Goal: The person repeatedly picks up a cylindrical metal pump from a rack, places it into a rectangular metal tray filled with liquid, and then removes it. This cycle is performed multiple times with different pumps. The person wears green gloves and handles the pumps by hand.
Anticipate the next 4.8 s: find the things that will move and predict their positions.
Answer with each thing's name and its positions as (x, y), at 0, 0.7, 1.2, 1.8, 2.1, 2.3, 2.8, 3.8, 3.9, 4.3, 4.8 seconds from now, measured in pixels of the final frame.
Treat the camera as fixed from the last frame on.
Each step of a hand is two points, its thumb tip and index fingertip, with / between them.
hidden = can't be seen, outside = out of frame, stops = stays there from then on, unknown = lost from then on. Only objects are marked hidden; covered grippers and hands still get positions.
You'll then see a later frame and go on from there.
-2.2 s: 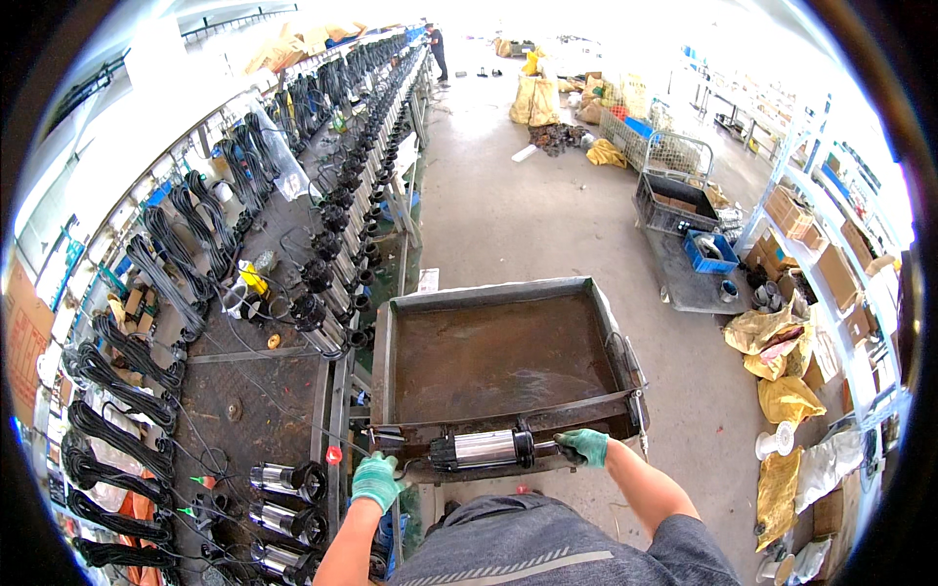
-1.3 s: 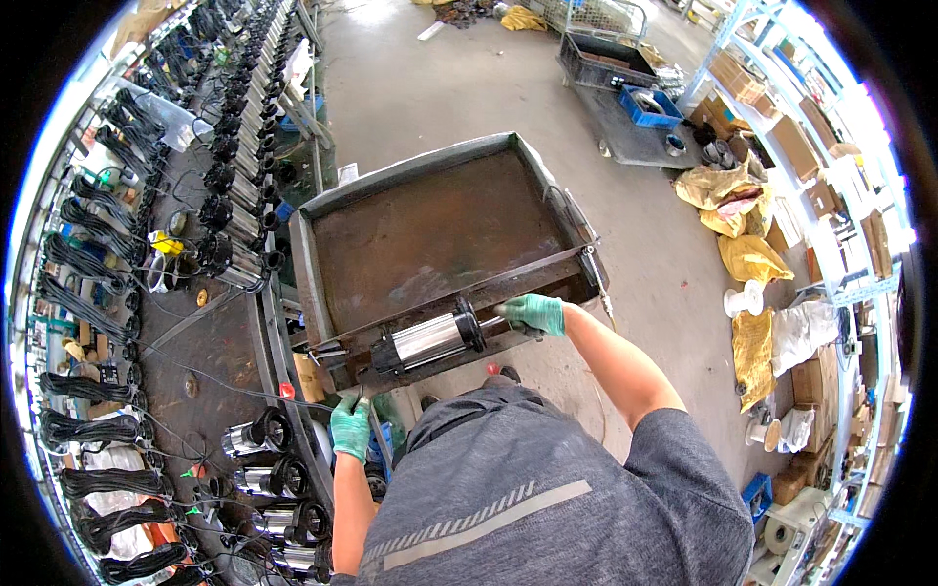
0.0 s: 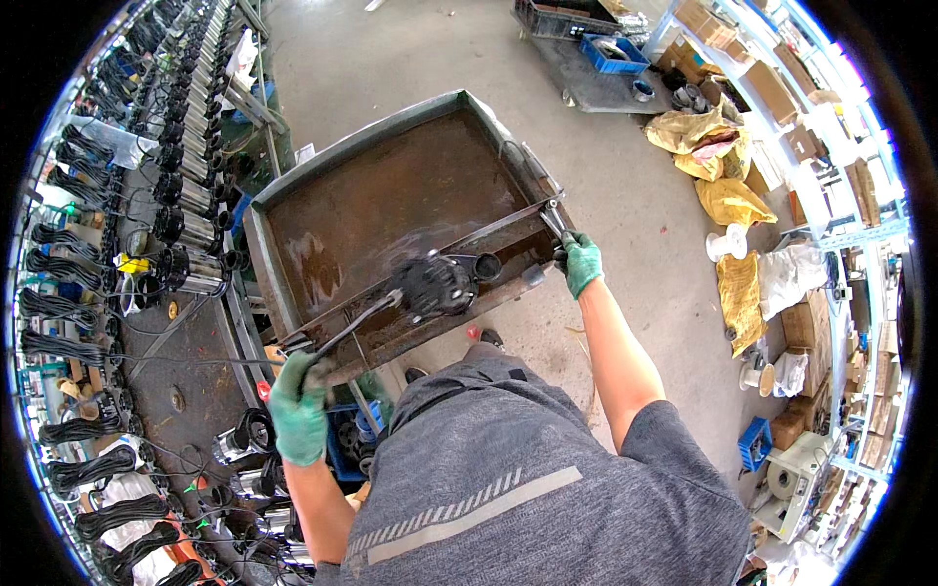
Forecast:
steel pump with black ends: (437, 286) (455, 267) (457, 273) (410, 305) (460, 273) (467, 273) (356, 328) (228, 395) (217, 398) stops
left hand: (323, 366)/(325, 362) (367, 338)/(363, 333) (317, 338)/(317, 336) (273, 368)/(283, 365) (337, 326)/(344, 323) (335, 327)/(337, 321) (236, 381)/(244, 380) (197, 426)/(187, 424) (194, 420)/(187, 416) (303, 294)/(302, 297) (306, 291)/(306, 309)
right hand: (564, 233)/(559, 232) (552, 254)/(557, 248) (498, 255)/(501, 244) (470, 270)/(472, 259) (501, 267)/(495, 259) (503, 266)/(496, 252) (411, 286)/(388, 284) (268, 331)/(271, 327) (321, 293)/(326, 290) (482, 198)/(493, 204) (470, 200)/(484, 210)

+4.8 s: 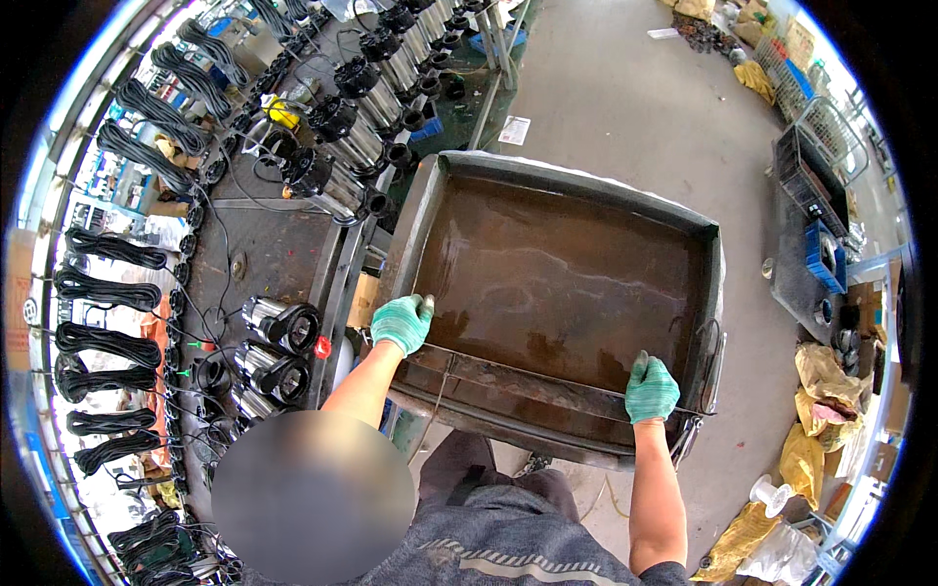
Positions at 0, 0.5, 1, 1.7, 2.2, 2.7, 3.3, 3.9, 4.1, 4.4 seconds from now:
rectangular metal tray cart: (554, 300) (558, 262) (571, 221) (590, 179) (583, 167) (579, 161) (583, 151) stops
left hand: (431, 297)/(419, 308) (448, 239)/(431, 251) (476, 163)/(457, 172) (484, 122)/(467, 132) (490, 124)/(476, 139) (487, 129)/(476, 142) (503, 121)/(491, 133) (260, 217)/(265, 230) (265, 199)/(273, 200) (262, 189)/(278, 186)
right hand: (643, 353)/(645, 369) (657, 290)/(660, 308) (674, 207)/(680, 219) (672, 156)/(675, 174) (676, 162)/(680, 181) (670, 169)/(674, 187) (678, 167)/(684, 185) (526, 87)/(537, 87) (450, 43)/(488, 32) (457, 95)/(487, 70)

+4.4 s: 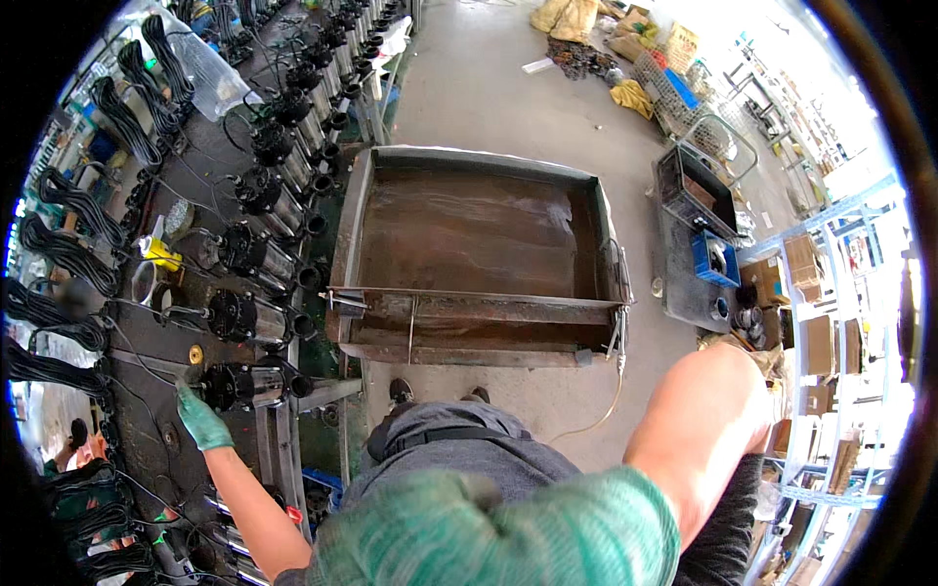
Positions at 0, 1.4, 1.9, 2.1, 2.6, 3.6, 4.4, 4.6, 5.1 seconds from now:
steel pump with black ends: (246, 385) (433, 353) (456, 328) (460, 333) (443, 331) (423, 328) (421, 327) (425, 326) (417, 329)
slim metal socket wrench: hidden hidden hidden hidden (614, 349) (533, 343) (508, 341) stops
left hand: (182, 381)/(194, 368) (328, 324)/(350, 345) (379, 323)/(378, 337) (393, 327)/(385, 321) (416, 345)/(388, 324) (406, 342)/(379, 323) (407, 343)/(378, 325) (412, 343)/(382, 324) (401, 345)/(375, 328)
right hand: (471, 523)/(490, 500) (503, 347)/(494, 336) (498, 320)/(504, 313) (499, 323)/(508, 306) (602, 367)/(617, 367) (547, 354)/(545, 347) (519, 343)/(512, 341) (523, 340)/(516, 338) (523, 322)/(508, 326)

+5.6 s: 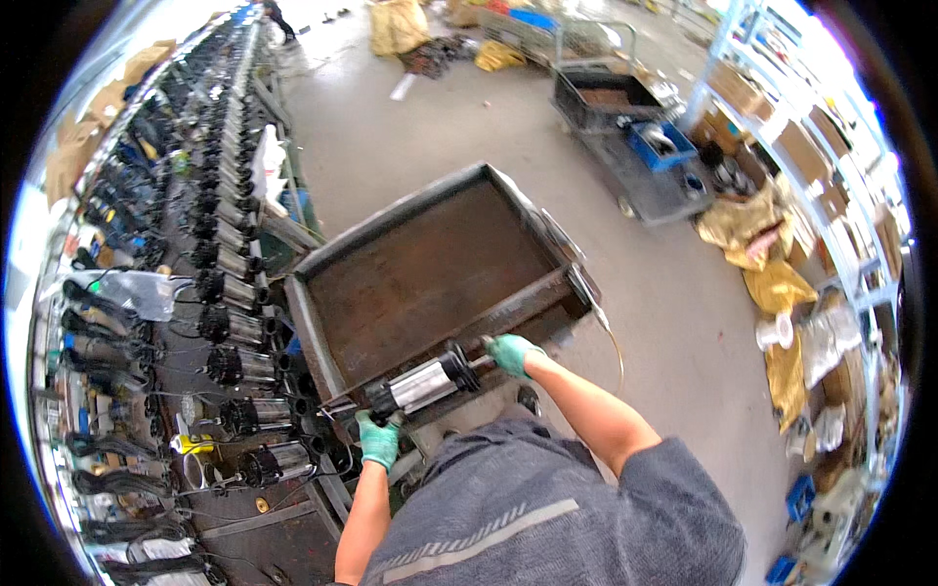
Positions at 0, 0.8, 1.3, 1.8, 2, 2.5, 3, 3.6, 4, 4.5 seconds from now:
air gun with yellow hose: (589, 296) (589, 296) (589, 296) (589, 296) (589, 296) (589, 296) (584, 290) (543, 354) (529, 360) (526, 362)
right hand: (494, 351)/(491, 342) (490, 364)/(480, 354) (500, 369)/(483, 350) (487, 367)/(483, 345) (496, 374)/(481, 345) (490, 364)/(479, 348) (585, 314)/(603, 303) (515, 328)/(511, 335) (510, 337)/(505, 345) (507, 338)/(505, 345)

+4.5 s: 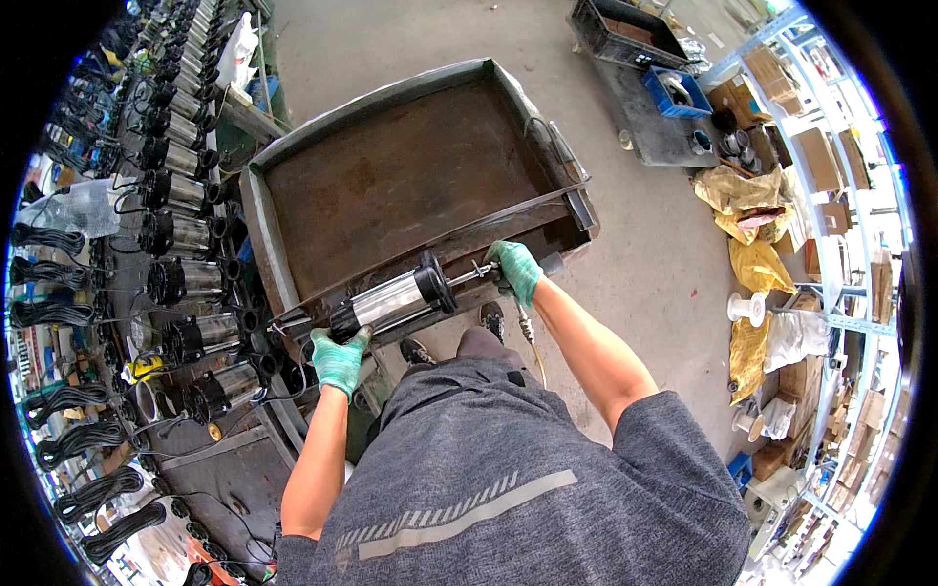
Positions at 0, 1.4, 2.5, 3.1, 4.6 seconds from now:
air gun with yellow hose: (511, 286) (583, 222) stops
left hand: (366, 330)/(332, 330) (286, 321)/(292, 326) (310, 332)/(321, 332) (327, 338)/(322, 319) (312, 324)/(323, 320)
right hand: (491, 253)/(487, 261) (438, 232)/(444, 224) (419, 244)/(431, 242) stops

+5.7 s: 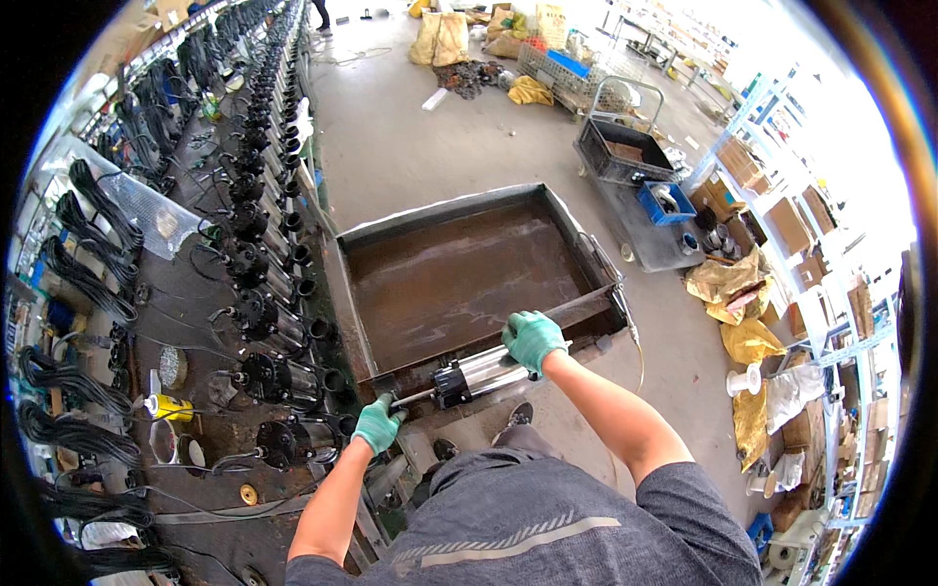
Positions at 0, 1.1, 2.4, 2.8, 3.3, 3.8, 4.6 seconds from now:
left hand: (402, 413)/(394, 400) (412, 414)/(399, 406) (399, 404)/(394, 398) (401, 393)/(408, 400) (406, 405)/(407, 402) (413, 417)/(412, 412) (380, 421)/(363, 403)
right hand: (507, 331)/(515, 329) (507, 330)/(516, 330) (507, 330)/(516, 331) (507, 331)/(515, 331) (505, 330)/(514, 328) (507, 331)/(515, 330) (613, 318)/(624, 316)

